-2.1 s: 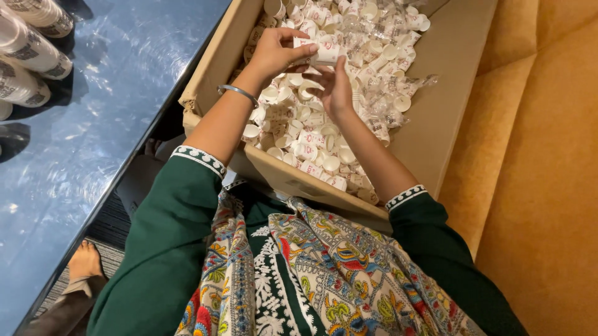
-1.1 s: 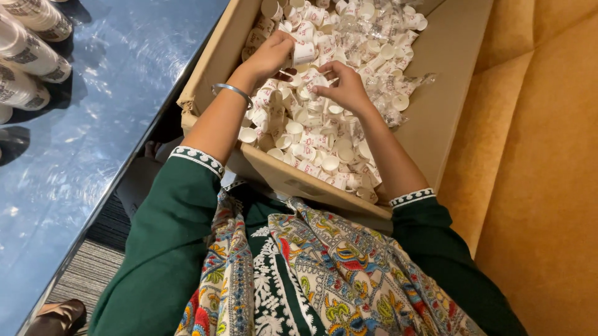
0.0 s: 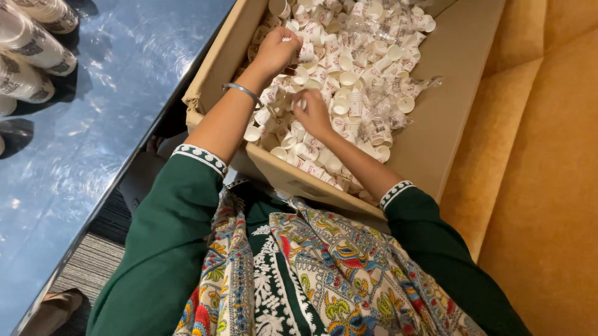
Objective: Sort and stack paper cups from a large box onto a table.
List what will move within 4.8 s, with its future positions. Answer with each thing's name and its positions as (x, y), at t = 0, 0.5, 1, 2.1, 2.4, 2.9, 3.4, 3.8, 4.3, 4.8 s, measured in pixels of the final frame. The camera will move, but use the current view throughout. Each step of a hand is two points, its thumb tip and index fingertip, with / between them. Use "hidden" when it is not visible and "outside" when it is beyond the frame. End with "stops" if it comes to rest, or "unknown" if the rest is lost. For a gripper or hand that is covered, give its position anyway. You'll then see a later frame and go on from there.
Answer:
stack of nested white paper cups: (297, 50) (303, 56) (294, 52) (304, 59) (302, 83) (303, 58) (302, 46) (308, 51) (298, 55) (308, 56)
white paper cup with red print: (300, 105) (312, 70) hidden hidden hidden hidden hidden hidden hidden hidden
white paper cup with red print: hidden hidden hidden (330, 83) (329, 74) (322, 66) (337, 53) hidden hidden hidden
left hand: (300, 39)/(297, 41) (308, 49)/(306, 53) (297, 40)/(291, 44) (306, 43)/(299, 49) (312, 65)/(313, 73) (297, 40)/(300, 43) (298, 29)/(301, 30) (315, 44)/(309, 40) (308, 46)/(300, 46) (321, 54)/(312, 40)
right hand: (300, 105)/(301, 99) (316, 70)/(320, 62) (278, 104)/(274, 93) (320, 91)/(328, 72) (324, 76)/(331, 62) (336, 54)/(331, 49) (340, 52)/(342, 44) (323, 53)/(314, 42) (302, 82)/(309, 70) (330, 61)/(333, 38)

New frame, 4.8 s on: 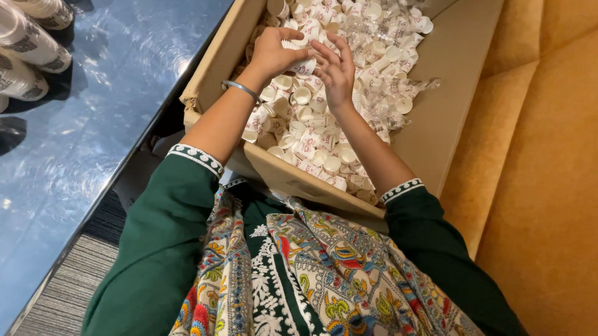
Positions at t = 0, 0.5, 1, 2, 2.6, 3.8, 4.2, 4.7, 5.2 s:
stack of nested white paper cups: (301, 56) (296, 56) (301, 61) (305, 56) (307, 44) (306, 44) (306, 50) (312, 69) (310, 52)
white paper cup with red print: hidden (296, 99) (314, 94) (316, 60) hidden hidden hidden hidden hidden
short stack of white paper cups: hidden hidden hidden hidden hidden (334, 92) (353, 87) (336, 68) hidden
left hand: (313, 54)/(304, 40) (309, 53)/(299, 48) (315, 59)/(305, 54) (319, 47)/(309, 49) (319, 53)/(309, 48) (318, 55)/(301, 46) (316, 64)/(304, 49) (321, 86)/(313, 75) (318, 65)/(311, 52)
right hand: (323, 62)/(326, 38) (301, 91)/(300, 88) (322, 87)/(324, 83) (326, 61)/(333, 66) (349, 60)/(349, 48) (347, 98)/(352, 81) (349, 96)/(359, 79) (338, 71)/(337, 60) (359, 86)/(355, 61)

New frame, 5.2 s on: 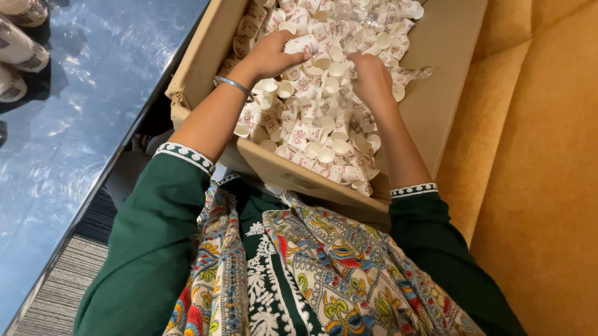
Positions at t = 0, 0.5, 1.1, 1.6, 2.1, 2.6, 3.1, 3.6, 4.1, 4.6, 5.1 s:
stack of nested white paper cups: (299, 47) (297, 48) (300, 57) (299, 55) (298, 57) (299, 61) (303, 66) (295, 53) (299, 56) (291, 41) (293, 48)
left hand: (307, 59)/(301, 46) (305, 60)/(294, 45) (308, 70)/(297, 50) (307, 67)/(295, 54) (306, 69)/(293, 51) (307, 73)/(294, 56) (307, 80)/(300, 69) (303, 62)/(290, 45) (303, 71)/(293, 48) (299, 49)/(286, 35) (302, 58)/(289, 42)
right hand: (351, 79)/(346, 54) (294, 121)/(292, 108) (322, 54)/(316, 53) (314, 111)/(316, 88) (313, 114)/(319, 112) (308, 101)/(316, 93) (309, 70)/(327, 33) (310, 113)/(312, 98) (319, 56)/(316, 46) (288, 95)/(283, 90) (286, 100)/(281, 93)

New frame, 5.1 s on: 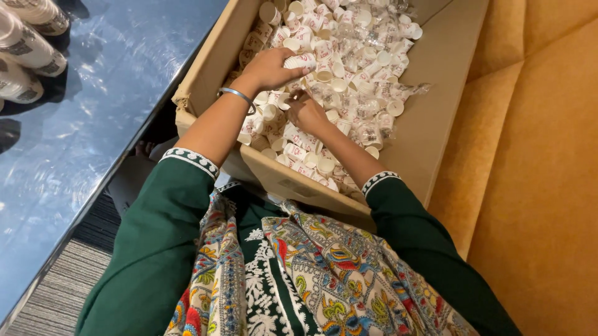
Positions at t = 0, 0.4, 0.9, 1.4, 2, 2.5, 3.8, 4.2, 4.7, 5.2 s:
stack of nested white paper cups: (299, 63) (298, 65) (301, 71) (303, 71) (304, 75) (306, 78) (306, 77) (302, 75) (303, 79) (302, 81)
white paper cup with red print: hidden hidden hidden (323, 122) (317, 104) (319, 78) hidden hidden hidden hidden
left hand: (307, 73)/(295, 57) (307, 77)/(293, 58) (309, 82)/(297, 63) (310, 84)/(297, 65) (310, 88)/(298, 65) (311, 89)/(303, 75) (305, 86)/(297, 71) (308, 87)/(299, 72) (307, 91)/(296, 77) (307, 94)/(295, 78)
right hand: (290, 112)/(286, 105) (294, 101)/(293, 96) (316, 102)/(313, 97) (326, 118)/(328, 113) (322, 99)/(327, 97) (326, 82)/(331, 85) (327, 83)/(331, 80) (328, 120)/(325, 109) (321, 110)/(325, 104) (322, 102)/(322, 97)

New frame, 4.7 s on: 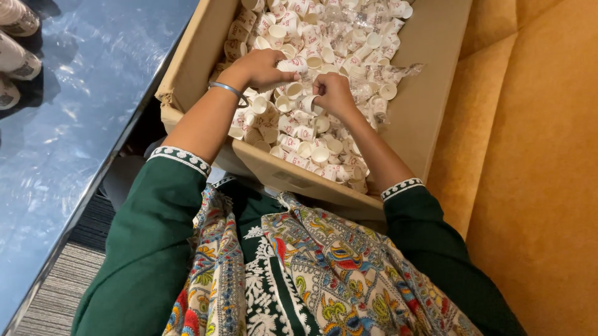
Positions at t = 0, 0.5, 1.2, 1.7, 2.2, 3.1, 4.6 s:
white paper cup with red print: (312, 105) (310, 96) (307, 69) hidden hidden hidden hidden
right hand: (312, 99)/(316, 93) (313, 91)/(312, 86) (315, 74)/(319, 76) (311, 101)/(311, 91) (323, 58)/(326, 62) (314, 69)/(307, 63) (325, 68)/(322, 66)

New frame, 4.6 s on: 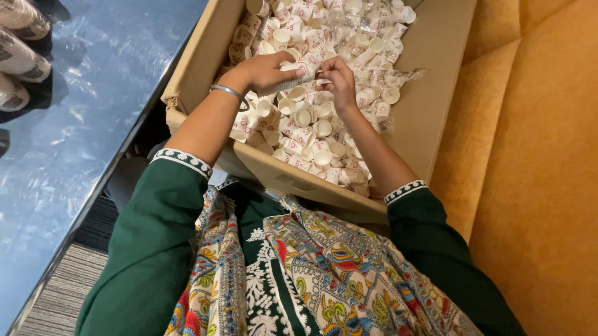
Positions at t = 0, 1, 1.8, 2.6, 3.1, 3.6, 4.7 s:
stack of nested white paper cups: (292, 76) (291, 86) (290, 69) (289, 79) (291, 79) (286, 79) (283, 90)
white paper cup with red print: hidden hidden (303, 117) (319, 77) (307, 73) hidden hidden
left hand: (301, 77)/(290, 64) (299, 87)/(289, 79) (299, 74)/(282, 61) (298, 82)/(284, 75) (301, 79)/(293, 75) (294, 81)/(282, 69) (298, 91)/(282, 77)
right hand: (328, 72)/(325, 70) (317, 75)/(324, 74) (299, 111)/(300, 103) (321, 71)/(328, 56) (318, 71)/(316, 73) (287, 133)/(292, 117) (306, 81)/(298, 66)

